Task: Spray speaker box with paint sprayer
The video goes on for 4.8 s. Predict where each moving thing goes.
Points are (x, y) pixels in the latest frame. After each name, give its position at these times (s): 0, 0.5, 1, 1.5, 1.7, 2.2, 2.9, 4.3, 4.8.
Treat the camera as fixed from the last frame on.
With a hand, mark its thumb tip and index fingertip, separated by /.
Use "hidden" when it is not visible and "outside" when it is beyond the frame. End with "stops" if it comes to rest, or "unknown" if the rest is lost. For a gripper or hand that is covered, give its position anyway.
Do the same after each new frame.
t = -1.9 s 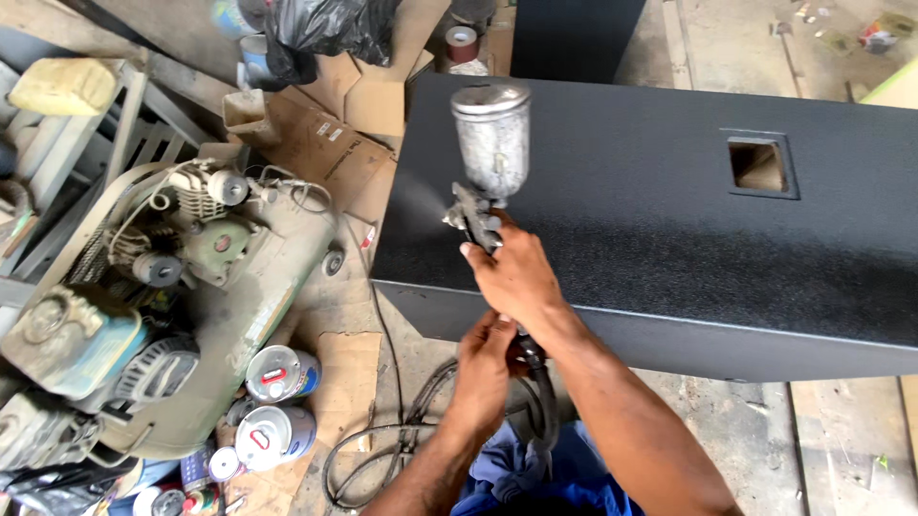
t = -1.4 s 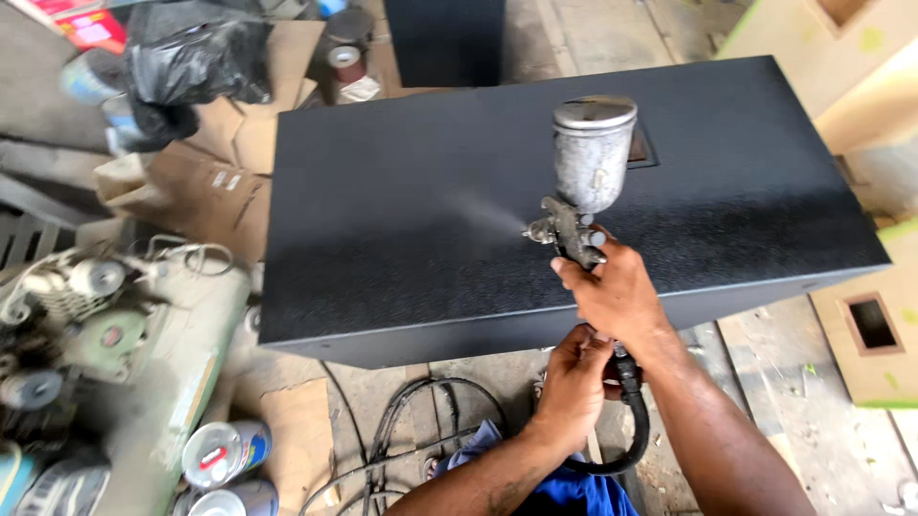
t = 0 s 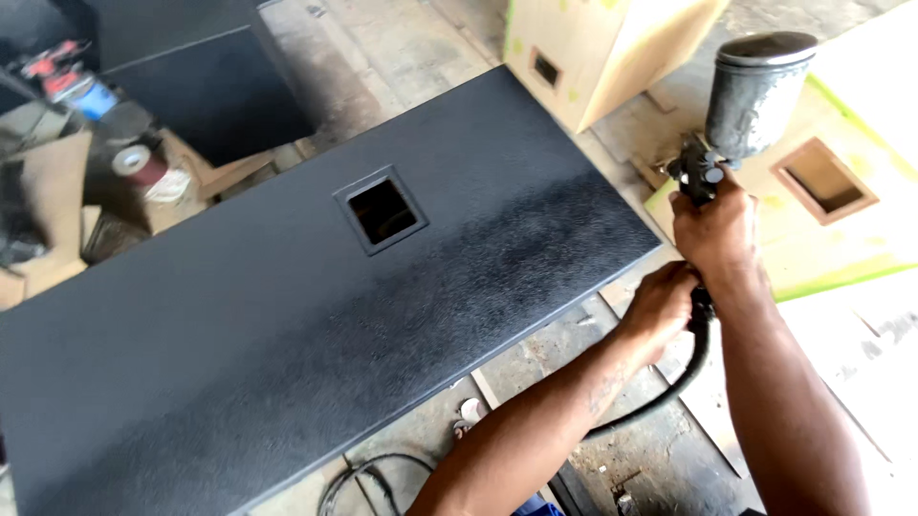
metal paint spray gun: (729, 140) (534, 222) (193, 388) outside outside (7, 447) (460, 215) (377, 247) (4, 419)
black air hose: (688, 373) (592, 476) outside outside outside outside (533, 477) (481, 504) outside
left hand: (692, 280)/(707, 285) (564, 363)/(570, 361) (313, 510)/(319, 514) outside outside outside (501, 347)/(512, 356) (436, 382)/(446, 384) outside
right hand: (674, 197)/(694, 174) (509, 286)/(523, 268) (206, 473)/(224, 429) outside outside outside/(64, 491) (448, 280)/(456, 280) (371, 324)/(380, 296) (27, 500)/(46, 446)

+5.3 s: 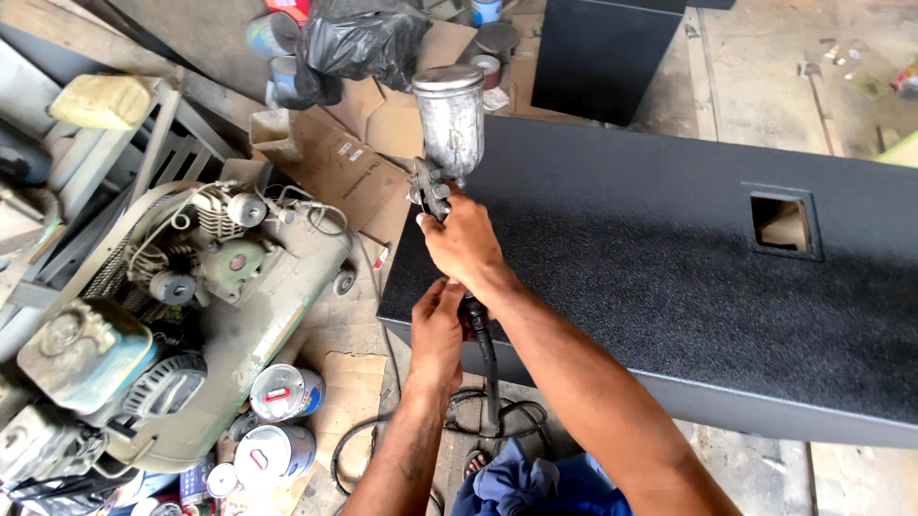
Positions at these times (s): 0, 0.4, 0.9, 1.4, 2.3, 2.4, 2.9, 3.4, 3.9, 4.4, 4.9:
metal paint spray gun: (446, 161) (602, 172) (914, 224) outside outside outside (676, 158) (459, 120) (581, 120) (886, 153) outside
black air hose: (492, 380) (618, 408) (845, 475) outside outside outside (686, 390) (493, 328) (598, 339) (803, 398) outside
left hand: (461, 280)/(474, 289) (603, 298)/(611, 316) (871, 355)/(870, 364) outside outside outside (674, 284)/(684, 295) (469, 233)/(483, 241) (576, 239)/(586, 252) (824, 277)/(820, 290) outside
right hand: (421, 224)/(431, 206) (571, 230)/(581, 209) (846, 272)/(855, 264) outside outside outside (638, 215)/(652, 190) (432, 180)/(444, 166) (553, 171)/(563, 153) (815, 200)/(825, 188) outside

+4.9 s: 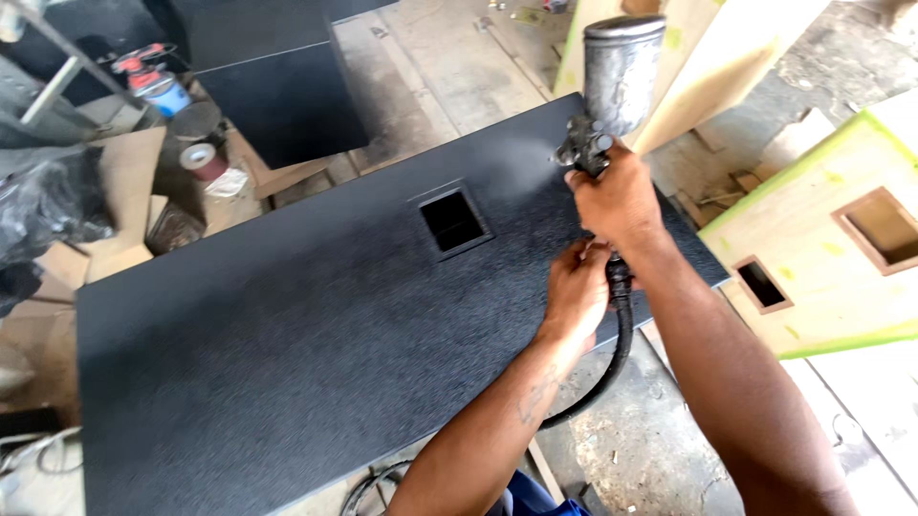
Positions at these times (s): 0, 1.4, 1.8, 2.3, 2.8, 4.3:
metal paint spray gun: (607, 118) (401, 158) (140, 253) outside outside (581, 69)
black air hose: (618, 358) (492, 385) (314, 471) outside (213, 471) (585, 301)
left hand: (609, 242)/(619, 244) (438, 277)/(459, 278) (224, 369)/(253, 368) (30, 454)/(69, 437) (110, 375)/(143, 360) (569, 187)/(585, 197)
right hand: (574, 173)/(585, 156) (393, 216)/(402, 195) (150, 320)/(163, 288) outside (4, 348)/(19, 312) (543, 127)/(550, 109)

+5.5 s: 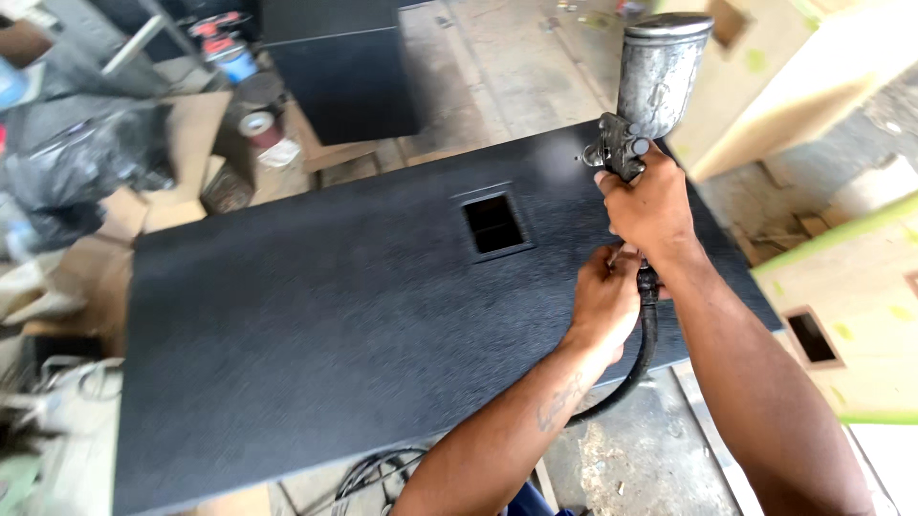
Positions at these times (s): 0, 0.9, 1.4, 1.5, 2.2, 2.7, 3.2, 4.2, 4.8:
metal paint spray gun: (645, 118) (83, 238) (48, 253) (106, 235) (547, 140) (813, 134) (642, 166) outside (406, 274)
black air hose: (641, 361) (262, 455) (257, 461) (300, 448) (573, 398) (722, 377) (651, 416) outside outside
left hand: (644, 238)/(656, 247) (174, 359)/(197, 358) (166, 363)/(191, 359) (215, 343)/(238, 343) (545, 269)/(558, 275) (748, 259)/(760, 278) (640, 307)/(647, 310) outside/(152, 512) (443, 403)/(457, 400)
right hand: (602, 179)/(608, 177) (94, 311)/(109, 279) (57, 332)/(83, 303) (109, 307)/(131, 275) (513, 197)/(525, 178) (737, 188)/(754, 174) (602, 227)/(619, 198) outside/(13, 456) (387, 341)/(413, 291)

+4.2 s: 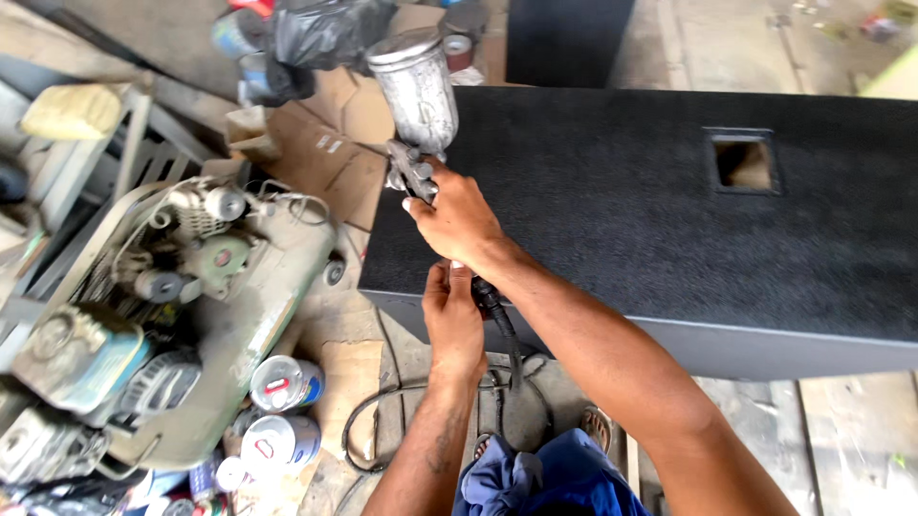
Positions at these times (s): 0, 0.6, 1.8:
metal paint spray gun: (417, 132) (776, 134) outside
black air hose: (512, 351) (760, 385) outside
left hand: (458, 259)/(471, 264) (748, 265)/(756, 270) outside
right hand: (413, 198)/(416, 176) (729, 190)/(757, 159) outside

